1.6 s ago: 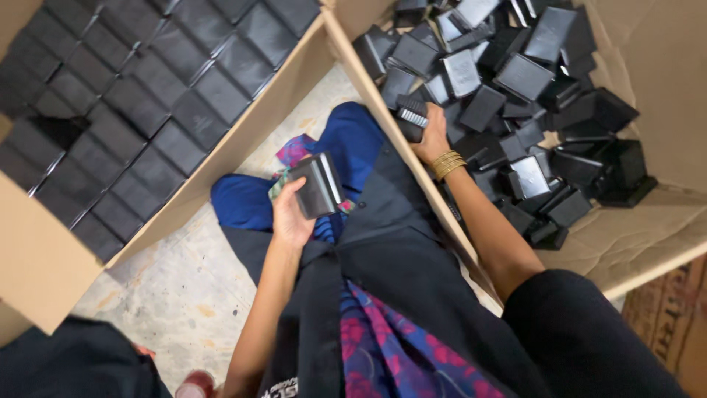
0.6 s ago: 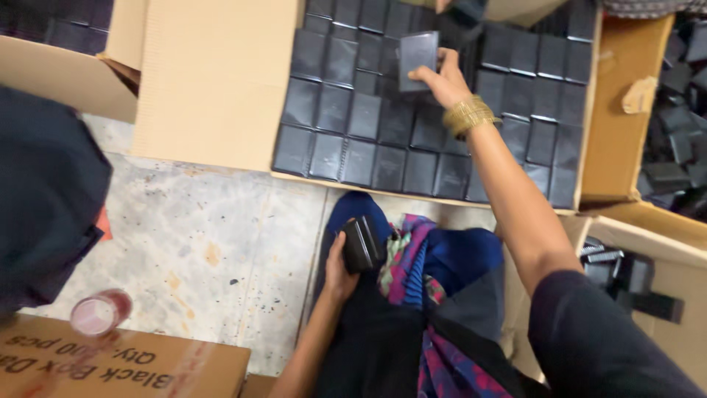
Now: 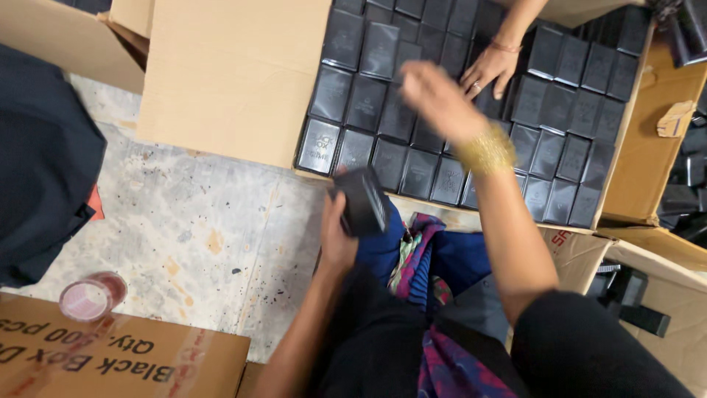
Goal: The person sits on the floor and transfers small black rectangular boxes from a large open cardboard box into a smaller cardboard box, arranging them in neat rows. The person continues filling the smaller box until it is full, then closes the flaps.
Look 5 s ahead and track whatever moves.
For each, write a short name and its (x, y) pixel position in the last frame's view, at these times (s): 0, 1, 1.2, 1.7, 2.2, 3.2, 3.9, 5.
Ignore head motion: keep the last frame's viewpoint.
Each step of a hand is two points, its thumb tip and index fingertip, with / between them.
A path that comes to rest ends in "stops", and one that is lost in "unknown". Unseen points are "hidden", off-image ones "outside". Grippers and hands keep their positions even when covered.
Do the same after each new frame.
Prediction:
stack of black boxes: hidden hidden hidden hidden (595, 340) (465, 307) (531, 350) (474, 330)
left hand: (343, 196)/(348, 171) (367, 245)/(363, 225) (402, 265)/(403, 248) (463, 294)/(466, 281) (549, 363)/(560, 323) (473, 296)/(474, 284) (527, 324)/(520, 303) (485, 320)/(487, 298)
right hand: (396, 101)/(401, 75) (431, 221)/(440, 202) (538, 328)/(541, 321) (519, 306)/(568, 292) (571, 348)/(570, 345) (488, 308)/(494, 288) (554, 367)/(569, 352) (470, 340)/(484, 323)

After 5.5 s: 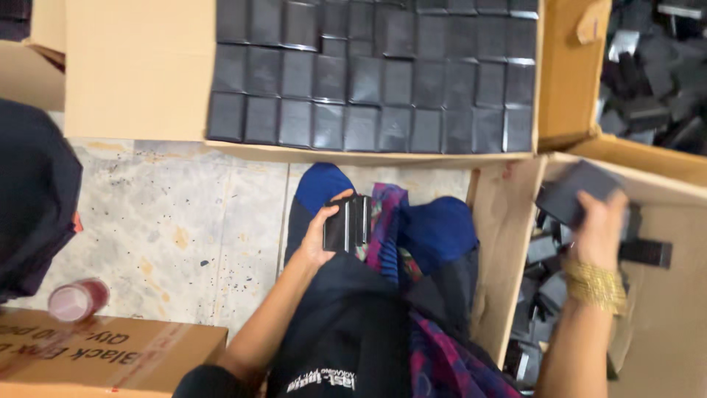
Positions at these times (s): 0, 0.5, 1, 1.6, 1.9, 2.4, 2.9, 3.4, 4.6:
stack of black boxes: (347, 223) (266, 204) (256, 29) (328, 22) hidden hidden hidden hidden hidden
stack of black boxes: (579, 195) (346, 39) hidden hidden hidden hidden hidden hidden hidden
stack of black boxes: hidden hidden hidden hidden hidden hidden (508, 261) (472, 265) (415, 280)
left hand: (336, 207)/(352, 193) (261, 199)/(271, 177) (265, 43)/(252, 28) (189, 175)/(169, 161) (243, 168)/(229, 146) (360, 198)/(359, 181) (437, 223)/(438, 208) (479, 260)/(480, 240) (425, 264)/(431, 255)
right hand: (574, 199)/(577, 190) (336, 30)/(360, 20) (288, 57)/(298, 15) (325, 30)/(363, 14) (298, 97)/(317, 55) (587, 289)/(606, 297) (499, 255)/(531, 251) (530, 280)/(530, 268) (497, 253)/(499, 257)

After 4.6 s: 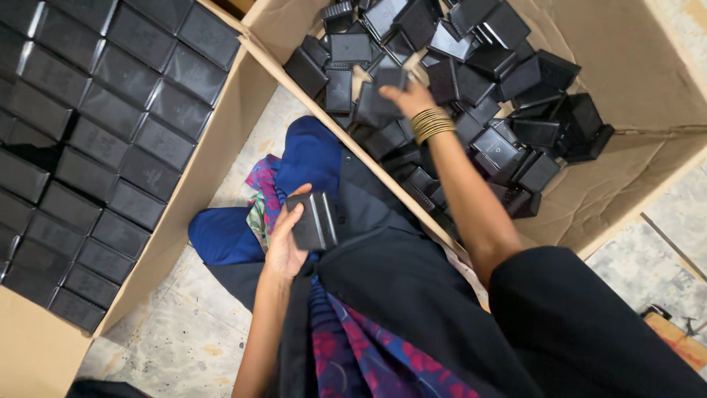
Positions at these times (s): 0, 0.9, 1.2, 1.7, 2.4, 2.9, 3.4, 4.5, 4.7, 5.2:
stack of black boxes: (314, 220) (264, 211) (232, 225) (206, 238) (207, 243) (207, 243) (206, 243) (199, 244) (165, 251) (6, 91)
stack of black boxes: (380, 99) (414, 19) (219, 113) outside (33, 87) (41, 87) (56, 88) (70, 110) hidden hidden
left hand: (300, 206)/(308, 186) (232, 206)/(243, 190) (211, 218)/(206, 212) (182, 242)/(184, 230) (183, 248)/(189, 234) (182, 249)/(191, 234) (182, 249)/(189, 234) (175, 255)/(182, 237) (141, 264)/(142, 246) (37, 128)/outside
right hand: (379, 92)/(395, 85) (399, 31)/(414, 1) (231, 130)/(190, 65) outside (41, 100)/(16, 94) (33, 87)/(22, 87) (37, 106)/(22, 88) (46, 113)/(25, 97) (34, 199)/(21, 181) outside

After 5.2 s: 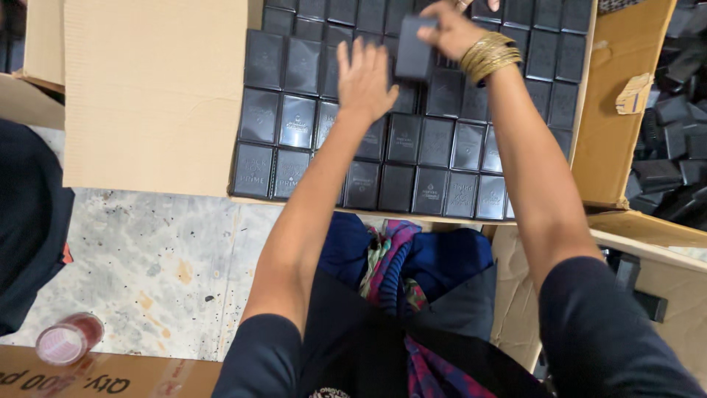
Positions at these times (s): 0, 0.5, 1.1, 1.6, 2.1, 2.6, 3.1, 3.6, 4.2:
stack of black boxes: (415, 48) (438, 97) hidden hidden hidden hidden hidden hidden hidden
stack of black boxes: hidden hidden hidden (555, 279) (540, 282) (542, 326) (457, 359) (453, 351) (350, 261)
stack of black boxes: hidden hidden hidden hidden hidden hidden (482, 350) (520, 306) (551, 262)
left hand: (404, 85)/(387, 33) (388, 83)/(367, 37) (333, 254)/(324, 233) (375, 278)/(383, 257) (411, 283)/(422, 263) (516, 362)/(523, 314) (473, 358)/(467, 322) (465, 331)/(467, 315) (347, 250)/(352, 229)
right hand: (416, 34)/(421, 14) (403, 80)/(402, 55) (537, 341)/(544, 335) (544, 288)/(563, 279) (521, 283)/(545, 261) (528, 333)/(549, 318) (471, 351)/(497, 352) (515, 314)/(536, 315) (553, 275)/(565, 257)

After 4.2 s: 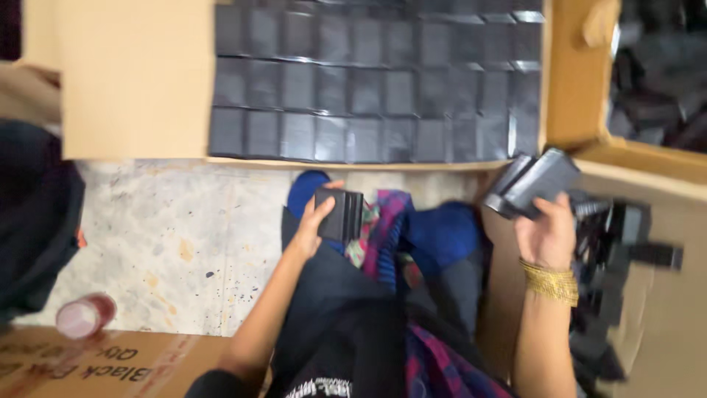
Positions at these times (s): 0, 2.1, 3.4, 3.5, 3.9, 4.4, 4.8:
stack of black boxes: hidden hidden hidden hidden hidden (536, 212) (476, 293)
left hand: (332, 201)/(339, 185) (281, 218)/(209, 230) (245, 248)/(230, 218) (250, 240)/(238, 212) (253, 214)/(242, 189) (361, 211)/(357, 188) (487, 294)/(479, 236)
right hand: (535, 196)/(546, 178) (206, 20)/outside unknown

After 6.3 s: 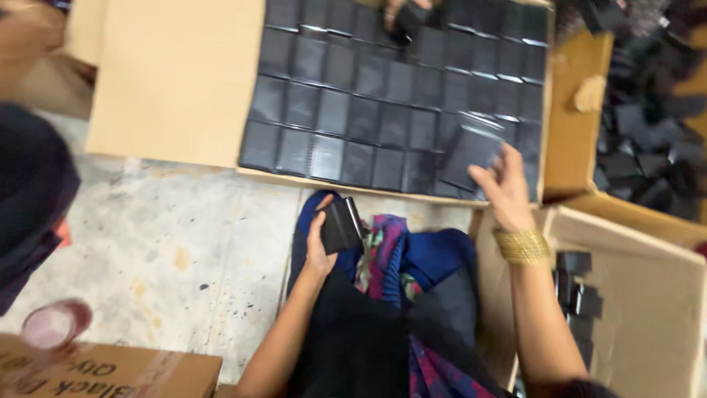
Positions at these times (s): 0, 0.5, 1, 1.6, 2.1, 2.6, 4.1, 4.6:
stack of black boxes: (341, 224) (315, 227) (281, 112) (325, 22) hidden hidden hidden hidden
stack of black boxes: (472, 153) (320, 18) (292, 7) hidden hidden hidden hidden hidden
stack of black boxes: hidden hidden hidden hidden hidden hidden (482, 332) (448, 313)
left hand: (320, 213)/(330, 196) (287, 216)/(302, 196) (248, 115)/(232, 95) (296, 242)/(237, 234) (270, 259)/(227, 248) unknown
right hand: (474, 171)/(493, 142) (318, 22)/(342, 14) (303, 130)/(288, 70) (311, 19)/(342, 34) (364, 169)/(375, 141) (495, 341)/(516, 349) (490, 339)/(489, 318) (467, 394)/(506, 379)

